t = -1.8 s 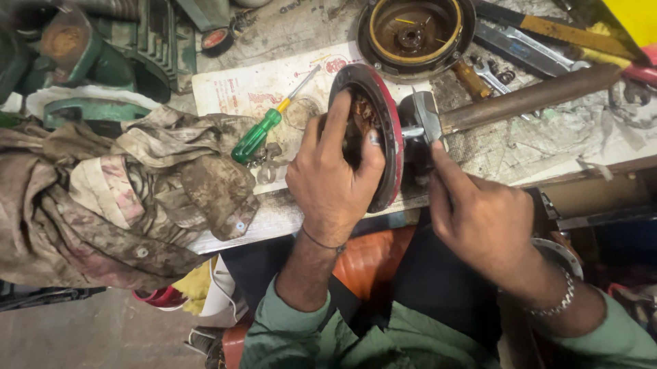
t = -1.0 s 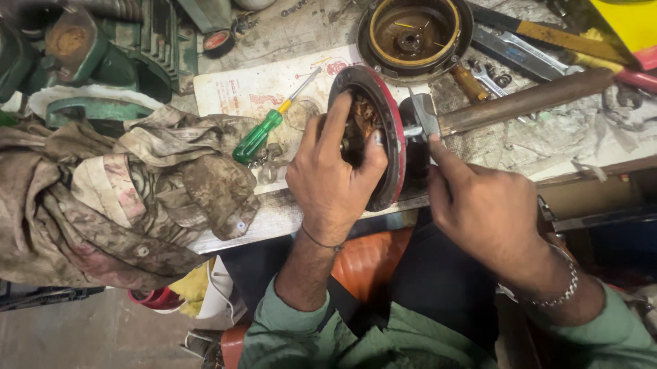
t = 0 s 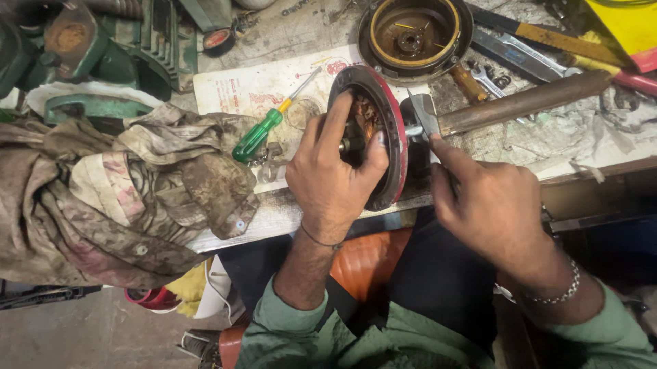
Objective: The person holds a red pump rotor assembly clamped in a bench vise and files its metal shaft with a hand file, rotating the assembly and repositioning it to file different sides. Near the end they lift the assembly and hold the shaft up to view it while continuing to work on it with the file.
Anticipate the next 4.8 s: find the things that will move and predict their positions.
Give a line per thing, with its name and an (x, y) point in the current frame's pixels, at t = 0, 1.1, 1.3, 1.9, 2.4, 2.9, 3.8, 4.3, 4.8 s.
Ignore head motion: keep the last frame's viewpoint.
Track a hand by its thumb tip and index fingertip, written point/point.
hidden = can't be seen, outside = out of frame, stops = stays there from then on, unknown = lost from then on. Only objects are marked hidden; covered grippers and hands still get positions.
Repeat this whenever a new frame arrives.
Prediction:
metal hand file with yellow handle: (428, 135) (430, 142) (425, 137) (427, 147) (441, 139) (422, 134) (434, 135) (427, 144) (426, 133)
left hand: (380, 138)/(348, 91) (373, 141)/(343, 94) (369, 142)/(342, 98) (375, 143)/(344, 99) (370, 146)/(345, 97) (376, 147)/(338, 84) (372, 159)/(330, 101) (373, 148)/(329, 100) (377, 149)/(332, 97)
right hand: (439, 173)/(438, 145) (435, 182)/(434, 151) (433, 185)/(432, 152) (439, 184)/(436, 151) (449, 173)/(445, 142) (427, 171)/(427, 142) (440, 169)/(440, 141) (427, 179)/(428, 148) (431, 170)/(431, 141)

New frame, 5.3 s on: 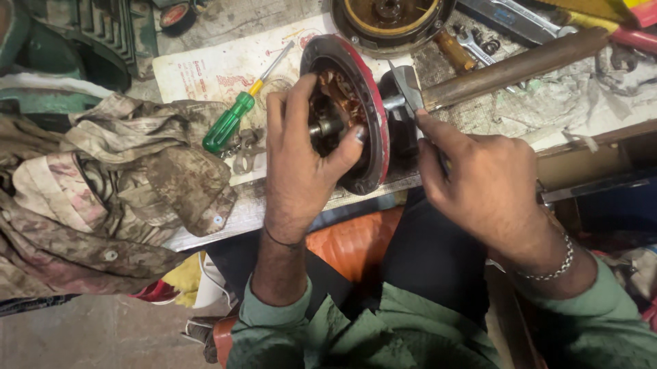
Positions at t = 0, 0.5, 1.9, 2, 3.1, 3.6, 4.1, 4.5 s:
red-rimmed rotor assembly with metal shaft: (348, 114) (347, 115) (352, 121) (352, 123) (345, 117) (347, 128) (346, 125) (344, 120)
metal hand file with yellow handle: (415, 109) (413, 110) (416, 114) (417, 121) (411, 112) (416, 110) (411, 132) (411, 114)
left hand: (362, 132)/(311, 75) (364, 138)/(312, 78) (371, 153)/(318, 79) (373, 156)/(318, 84) (362, 139)/(311, 83) (351, 130)/(314, 95) (352, 130)/(307, 87) (358, 130)/(307, 89)
right hand: (423, 149)/(423, 120) (424, 146)/(421, 118) (430, 152)/(425, 120) (430, 158)/(422, 127) (420, 157)/(422, 123) (420, 143)/(422, 116) (422, 169)/(417, 135) (421, 162)/(423, 133)

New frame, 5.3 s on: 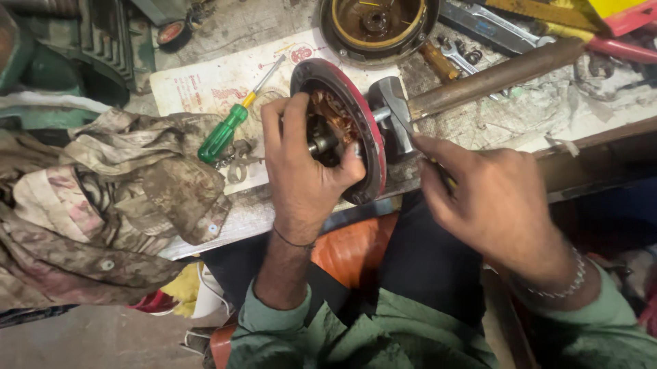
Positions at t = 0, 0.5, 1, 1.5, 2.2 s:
metal hand file with yellow handle: (413, 136) (410, 136) (408, 136) (405, 131) (404, 120)

